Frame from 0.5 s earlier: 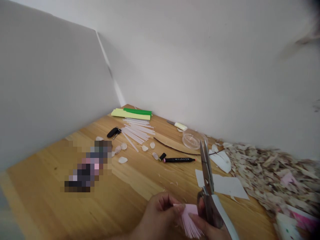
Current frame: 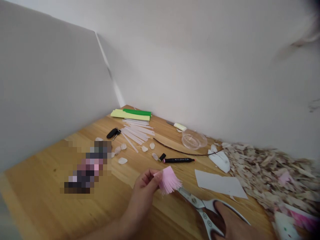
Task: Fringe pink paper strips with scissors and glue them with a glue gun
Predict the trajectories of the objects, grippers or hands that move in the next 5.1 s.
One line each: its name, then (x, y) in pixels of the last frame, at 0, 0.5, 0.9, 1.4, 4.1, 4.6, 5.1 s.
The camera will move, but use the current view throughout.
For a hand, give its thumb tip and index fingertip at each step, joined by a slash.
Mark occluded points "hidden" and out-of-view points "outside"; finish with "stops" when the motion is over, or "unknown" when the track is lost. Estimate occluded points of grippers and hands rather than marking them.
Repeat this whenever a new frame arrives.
small pink fringed paper piece: (169, 180) (169, 178) (165, 175) (165, 177) (189, 218) (202, 222) (217, 227)
silver scissors: hidden hidden (193, 200) (198, 204) (190, 195) (188, 188) (193, 177)
left hand: (162, 172)/(161, 179) (162, 170)/(160, 178) (163, 167)/(163, 172) (162, 168)/(164, 164) unknown

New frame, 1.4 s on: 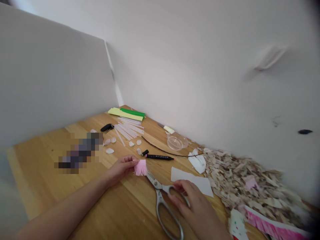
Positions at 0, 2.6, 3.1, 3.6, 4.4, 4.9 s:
small pink fringed paper piece: (141, 167) (152, 199) (160, 203) (170, 207) (164, 195) (162, 181)
silver scissors: (160, 189) (157, 183) (158, 177) (160, 167) stops
right hand: (173, 194)/(173, 186) (153, 205)/(157, 193) unknown

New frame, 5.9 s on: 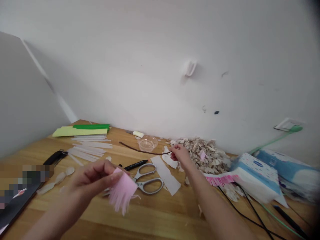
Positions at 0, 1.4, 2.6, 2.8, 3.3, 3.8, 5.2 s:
small pink fringed paper piece: (122, 189) (126, 199) (139, 198) (146, 188) (150, 184) (141, 185) (144, 169)
thin brown stem wire: (149, 153) (153, 212) (153, 227) stops
left hand: (121, 172)/(116, 183) (133, 190)/(132, 193) (143, 198)/(143, 185) (145, 196)/(146, 183) (145, 188)/(147, 179) (149, 188)/(150, 189) (142, 176)/(141, 181)
right hand: (169, 147)/(169, 149) outside/(154, 235) (142, 203)/(146, 201) (148, 192)/(153, 191) (154, 190)/(158, 186) (144, 192)/(148, 191) (148, 179)/(153, 177)

